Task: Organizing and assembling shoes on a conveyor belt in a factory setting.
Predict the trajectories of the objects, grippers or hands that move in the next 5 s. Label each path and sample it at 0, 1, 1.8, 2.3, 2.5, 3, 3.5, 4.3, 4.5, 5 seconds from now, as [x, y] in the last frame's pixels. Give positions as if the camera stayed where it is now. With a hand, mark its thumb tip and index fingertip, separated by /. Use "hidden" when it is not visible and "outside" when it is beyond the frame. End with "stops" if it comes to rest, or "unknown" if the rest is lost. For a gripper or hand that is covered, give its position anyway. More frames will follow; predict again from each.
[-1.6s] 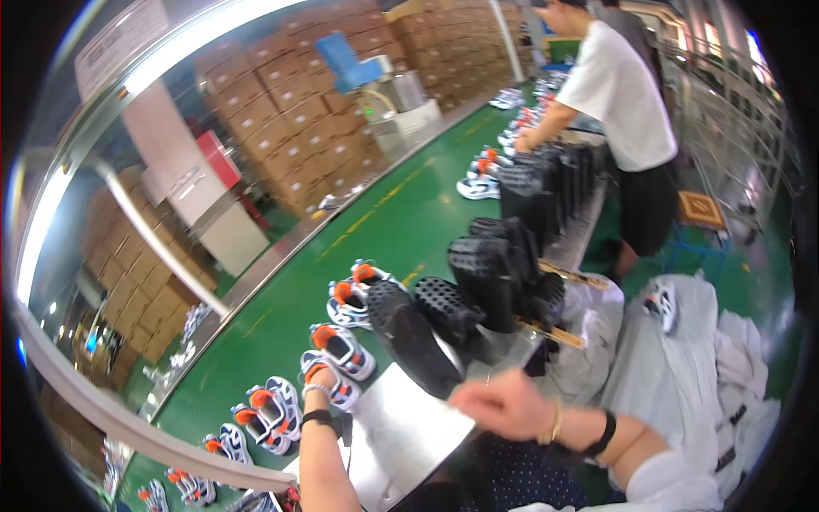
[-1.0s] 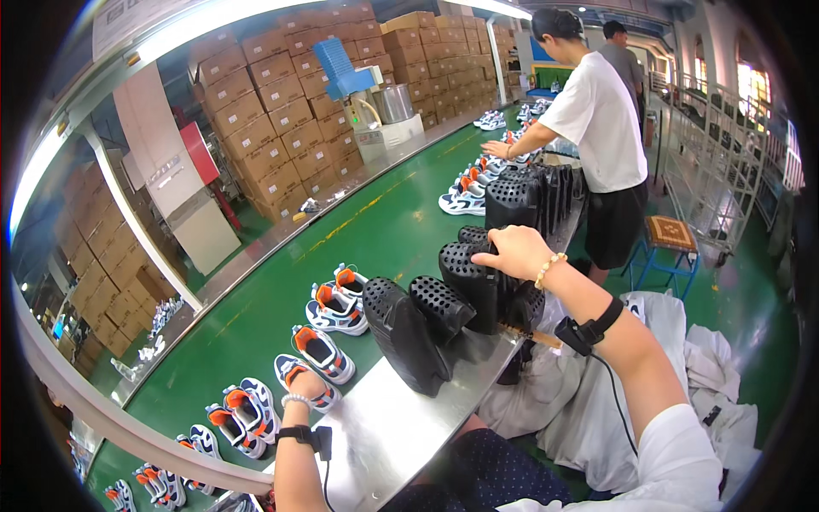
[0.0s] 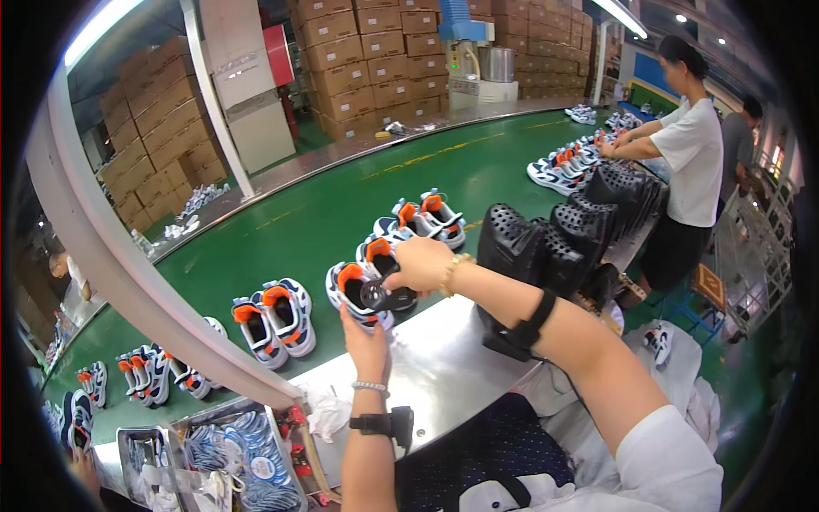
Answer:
white and navy sneaker with orange tongue: [356, 297] [344, 299] [326, 303] [326, 303] [326, 303] [326, 303] [326, 303] [326, 303] [326, 303] [314, 314]
white and navy sneaker with orange tongue: [381, 265] [381, 265] [366, 285] [365, 295] [369, 290] [375, 289] [376, 292] [369, 293] [364, 292] [353, 296]
black perforated shoe insert: hidden hidden hidden [586, 207] [594, 211] [585, 156] [377, 281] hidden hidden hidden
left hand: [375, 325]/[342, 303] [372, 328]/[357, 314] [392, 273]/[370, 292] [404, 302]/[371, 312] [400, 318]/[377, 318] [398, 294]/[381, 292] [397, 312]/[380, 301] [390, 316]/[371, 306] [387, 318]/[367, 307] [368, 312]/[354, 301]
right hand: [387, 289]/[407, 277] [345, 297]/[348, 298] [584, 219]/[579, 209] [596, 210]/[599, 199] [601, 223]/[606, 204] [597, 175]/[601, 169] [372, 283]/[385, 269] [367, 296]/[372, 286] [363, 287]/[366, 290] [403, 306]/[400, 296]

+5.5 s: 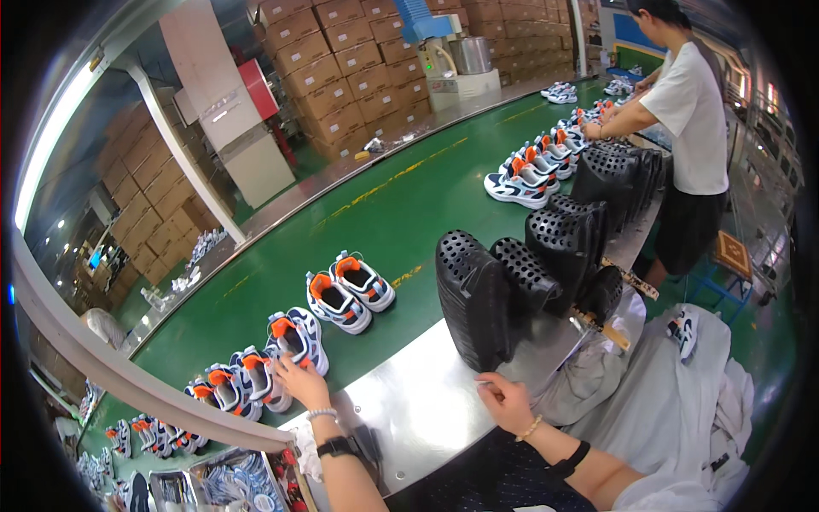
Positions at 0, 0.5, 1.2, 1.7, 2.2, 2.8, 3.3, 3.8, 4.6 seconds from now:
white and navy sneaker with orange tongue: [264, 378] [249, 386] stops
white and navy sneaker with orange tongue: [299, 340] [278, 354] stops
white and navy sneaker with orange tongue: [337, 303] [322, 298] [359, 324] [356, 323] [363, 322] [362, 321] [367, 321] [358, 319] [357, 320]
white and navy sneaker with orange tongue: [363, 282] [361, 285] [395, 296] stops
black perforated shoe insert: hidden hidden hidden hidden hidden [582, 202] [579, 211] [374, 330] hidden
left hand: [307, 366]/[287, 354] [372, 311]/[354, 283] [361, 314]/[359, 318] [367, 305]/[362, 307] [366, 325]/[364, 325] [373, 329]/[372, 329] [385, 341]/[365, 330] [387, 342]/[345, 324] [382, 349]/[367, 339]
right hand: [478, 392]/[478, 381] [484, 394]/[482, 387] [478, 399]/[476, 396] [472, 402]/[473, 401] [473, 401]/[477, 399] [584, 219]/[592, 209] [577, 229]/[602, 215] [370, 319]/[386, 301] [349, 322]/[360, 319]

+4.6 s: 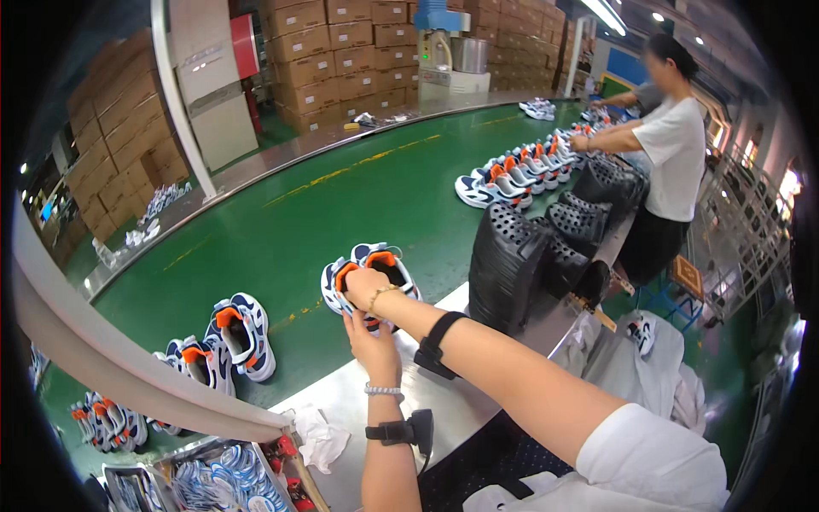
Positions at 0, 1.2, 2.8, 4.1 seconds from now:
white and navy sneaker with orange tongue: [349, 293] [310, 315] stops
white and navy sneaker with orange tongue: [390, 270] [357, 292] [361, 298] [337, 298]
black perforated shoe insert: hidden [584, 210] [374, 300] hidden
left hand: [384, 324]/[368, 312] [358, 283]/[353, 284] [372, 338]/[362, 316] [365, 332]/[347, 320]
right hand: [342, 295]/[353, 292] [593, 214]/[594, 205] [384, 309]/[390, 293] [331, 293]/[335, 291]

